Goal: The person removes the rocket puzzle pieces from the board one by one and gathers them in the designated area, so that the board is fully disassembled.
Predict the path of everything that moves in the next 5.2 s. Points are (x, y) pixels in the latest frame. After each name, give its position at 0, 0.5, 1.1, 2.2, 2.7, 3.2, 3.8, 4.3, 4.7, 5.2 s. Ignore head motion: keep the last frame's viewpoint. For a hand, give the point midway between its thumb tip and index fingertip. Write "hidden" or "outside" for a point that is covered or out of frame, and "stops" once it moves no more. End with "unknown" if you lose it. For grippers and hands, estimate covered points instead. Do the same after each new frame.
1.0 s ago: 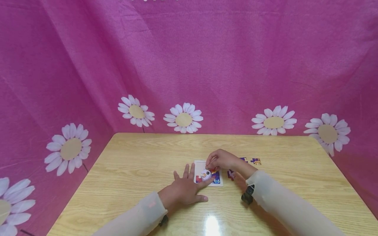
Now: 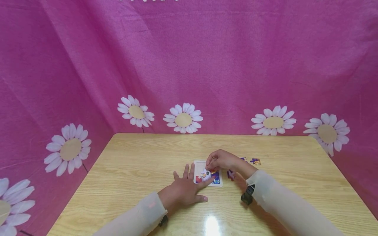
white puzzle piece with rocket window: (206, 173) (206, 173) (206, 173) (207, 173) (207, 172) (207, 172) (210, 171) (216, 170) (222, 170) (228, 171)
right hand: (209, 165) (209, 165) (209, 165) (209, 164) (209, 164) (210, 164) (214, 163) (219, 163) (224, 163) (230, 164)

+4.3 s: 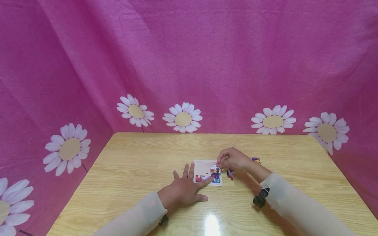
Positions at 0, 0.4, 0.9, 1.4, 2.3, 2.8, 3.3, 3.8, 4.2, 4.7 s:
white puzzle piece with rocket window: (216, 169) (222, 170) (228, 170) (235, 172) (245, 175) stops
right hand: (219, 163) (224, 162) (230, 163) (237, 164) (247, 168) (246, 169) (243, 167) (232, 164) (224, 164) (218, 163)

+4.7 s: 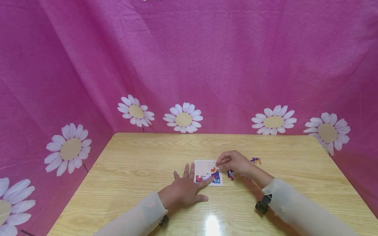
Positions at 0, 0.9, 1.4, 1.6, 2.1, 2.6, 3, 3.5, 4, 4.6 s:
purple and orange puzzle piece: (216, 172) (216, 172) (216, 173) (216, 173) (216, 171) (219, 171) (228, 171) (238, 172) (251, 174) (263, 177)
right hand: (219, 164) (216, 164) (216, 164) (216, 164) (215, 165) (219, 163) (225, 163) (236, 164) (248, 165) (261, 168)

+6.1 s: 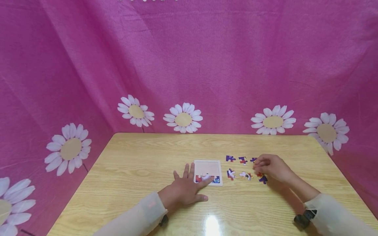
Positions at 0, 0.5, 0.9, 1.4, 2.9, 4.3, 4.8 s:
right hand: (254, 165) (242, 163) (233, 162) (219, 162) (203, 168) stops

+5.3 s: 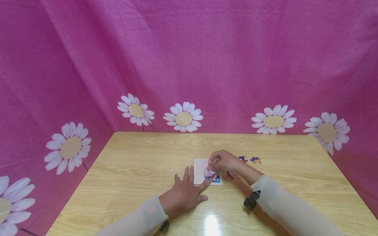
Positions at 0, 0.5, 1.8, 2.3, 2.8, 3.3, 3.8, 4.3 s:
red corner puzzle piece: (209, 174) (219, 177) (236, 189) stops
right hand: (212, 165) (222, 169) (237, 181) (237, 179) (226, 172) (213, 166) stops

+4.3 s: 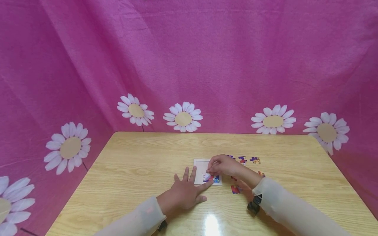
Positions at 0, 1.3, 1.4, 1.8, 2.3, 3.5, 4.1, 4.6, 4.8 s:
white and blue puzzle piece: (207, 177) (207, 177) (207, 177) (207, 175) (217, 173) (245, 185) (249, 188) stops
right hand: (211, 167) (208, 168) (208, 168) (209, 166) (218, 164) (244, 174) (247, 177) (247, 177) (244, 175)

